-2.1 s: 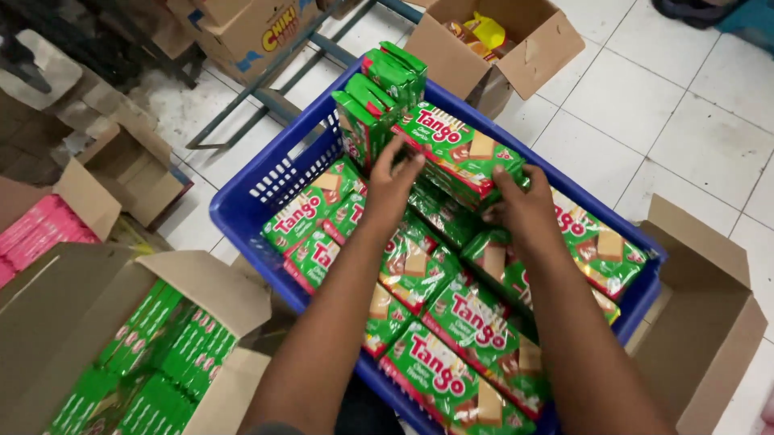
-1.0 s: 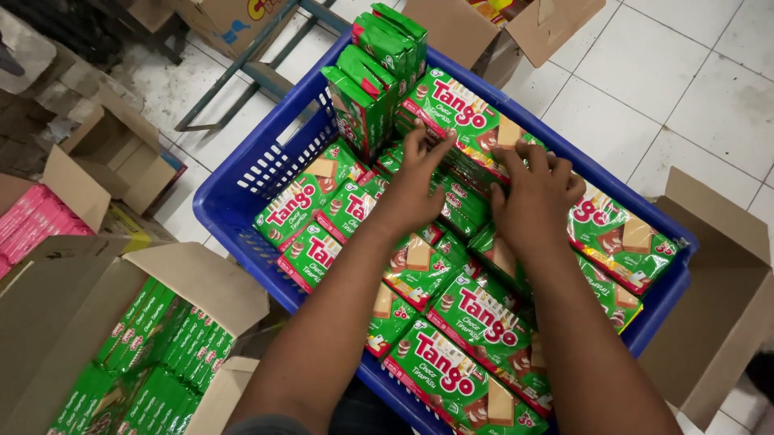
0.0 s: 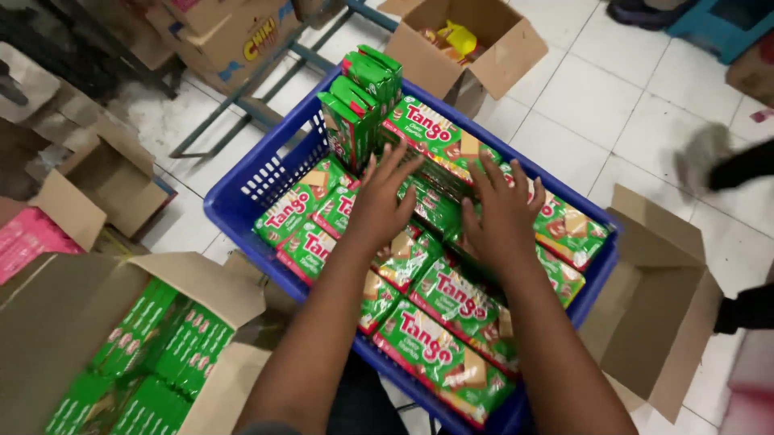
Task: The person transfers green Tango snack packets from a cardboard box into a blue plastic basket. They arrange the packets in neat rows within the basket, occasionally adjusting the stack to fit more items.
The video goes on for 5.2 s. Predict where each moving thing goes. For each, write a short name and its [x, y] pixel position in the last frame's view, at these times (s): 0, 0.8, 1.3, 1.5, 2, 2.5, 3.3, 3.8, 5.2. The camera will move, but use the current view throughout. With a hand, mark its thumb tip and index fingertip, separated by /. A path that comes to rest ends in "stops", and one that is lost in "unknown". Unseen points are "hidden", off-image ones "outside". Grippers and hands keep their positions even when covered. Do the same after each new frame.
stack of green Tango wafer packets: [135, 326] [135, 326] [135, 326] [135, 326] [166, 329] outside outside [362, 391] [427, 181]
left hand: [413, 191]/[425, 159] [361, 408]/[359, 365] [148, 399]/[123, 379] [155, 369]/[109, 351] [181, 371]/[138, 351] outside outside [295, 429]/[257, 373] [407, 194]/[390, 145]
right hand: [465, 210]/[471, 166] [441, 341]/[439, 310] [328, 430]/outside outside outside outside [351, 395]/[323, 416] [431, 391]/[451, 332] [433, 231]/[459, 192]

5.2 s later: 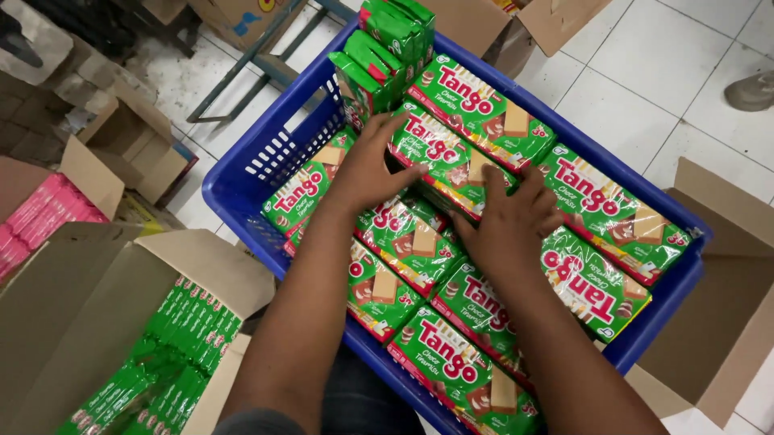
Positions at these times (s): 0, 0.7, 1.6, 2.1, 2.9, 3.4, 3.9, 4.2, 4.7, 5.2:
stack of green Tango wafer packets: [106, 399] [106, 399] [106, 399] [106, 399] [106, 399] [106, 399] [113, 410] [67, 420] outside outside
left hand: [424, 176]/[406, 114] [419, 186]/[419, 133] [463, 180]/[437, 118] [440, 211]/[419, 161] [392, 373]/[398, 354] [166, 389]/[130, 376] [153, 402]/[109, 392] [56, 428]/[60, 414] outside outside
right hand: [453, 219]/[488, 173] [449, 218]/[464, 161] [450, 221]/[482, 151] [470, 243]/[502, 191] [462, 355]/[469, 312] outside outside [234, 424]/[225, 412] outside/[289, 373] outside/[421, 394]

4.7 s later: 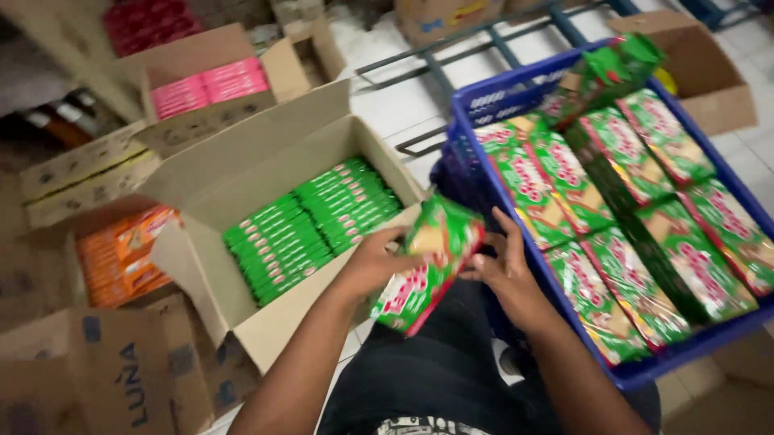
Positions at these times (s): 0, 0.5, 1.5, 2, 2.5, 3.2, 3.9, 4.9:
stack of green Tango wafer packets: [428, 266] [519, 315] [544, 99] [533, 105] [523, 118] stops
left hand: [430, 262]/[422, 235] [489, 289]/[489, 269] [501, 112]/[500, 96] [518, 117]/[498, 103] [512, 126]/[499, 114] [521, 126]/[509, 106] [517, 125]/[515, 107] [526, 146]/[526, 132]
right hand: [474, 263]/[489, 216] [579, 288]/[569, 275] [583, 103]/[596, 101] [565, 110]/[591, 93] [535, 130]/[555, 111] [544, 136]/[560, 114] [539, 144]/[542, 120] [566, 261]/[574, 223]

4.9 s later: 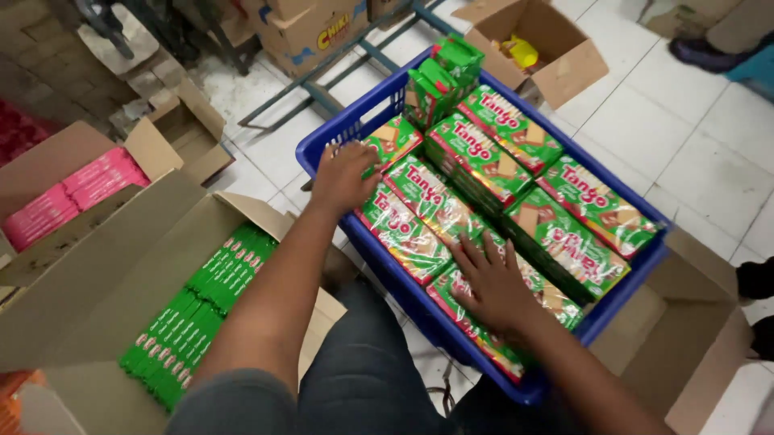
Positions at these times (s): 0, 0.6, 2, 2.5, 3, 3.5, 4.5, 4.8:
stack of green Tango wafer packets: hidden [159, 412] [159, 412] [159, 412] [159, 412] [174, 406] outside [28, 427]
left hand: [384, 183]/[380, 168] [471, 283]/[468, 243] [260, 356]/[261, 343] [241, 396]/[213, 358] [228, 385]/[229, 372] [250, 399]/[238, 366] [156, 368]/[91, 350] [160, 356]/[145, 344]
right hand: [448, 292]/[448, 249] [477, 332]/[497, 293] [485, 345]/[467, 350] [300, 349]/[286, 348] [274, 370]/[251, 348] [268, 376]/[253, 349] [252, 355]/[237, 323] [236, 366]/[233, 314]

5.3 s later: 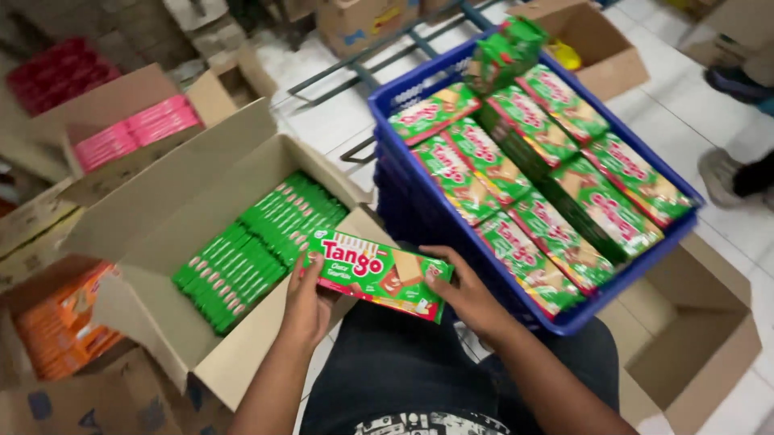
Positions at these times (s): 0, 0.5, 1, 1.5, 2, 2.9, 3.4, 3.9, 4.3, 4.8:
stack of green Tango wafer packets: [377, 274] [551, 269] [563, 244] [556, 244] [556, 248] [552, 245] [548, 254] [551, 255] [552, 244] [648, 159]
left hand: [321, 254]/[319, 246] [490, 247]/[474, 209] [526, 198]/[510, 183] [512, 209]/[511, 186] [516, 210]/[513, 190] [518, 216]/[516, 192] [506, 222]/[507, 198] [512, 222]/[510, 198] [517, 202]/[516, 188] [602, 191]/[605, 149]
right hand: [426, 281]/[422, 251] [587, 301]/[589, 278] [585, 278]/[590, 267] [572, 262]/[564, 249] [595, 234]/[614, 206] [545, 285]/[553, 245] [556, 290]/[559, 251] [556, 289]/[562, 251] [554, 297]/[571, 251] [646, 202]/[681, 167]

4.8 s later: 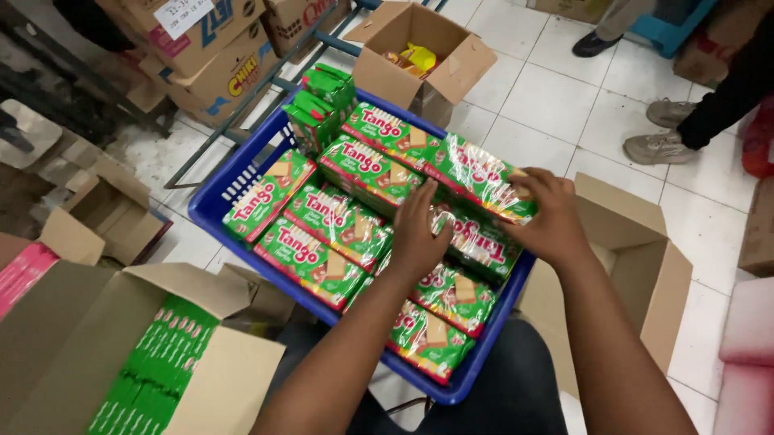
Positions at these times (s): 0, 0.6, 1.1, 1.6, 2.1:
left hand: [450, 227]/[436, 184] [457, 231]/[459, 195] [458, 231]/[457, 197] [455, 231]/[454, 209] [417, 292]/[412, 262]
right hand: [496, 222]/[510, 180] [505, 217]/[520, 183] [503, 222]/[526, 186] [510, 230]/[519, 198] [414, 329]/[418, 287]

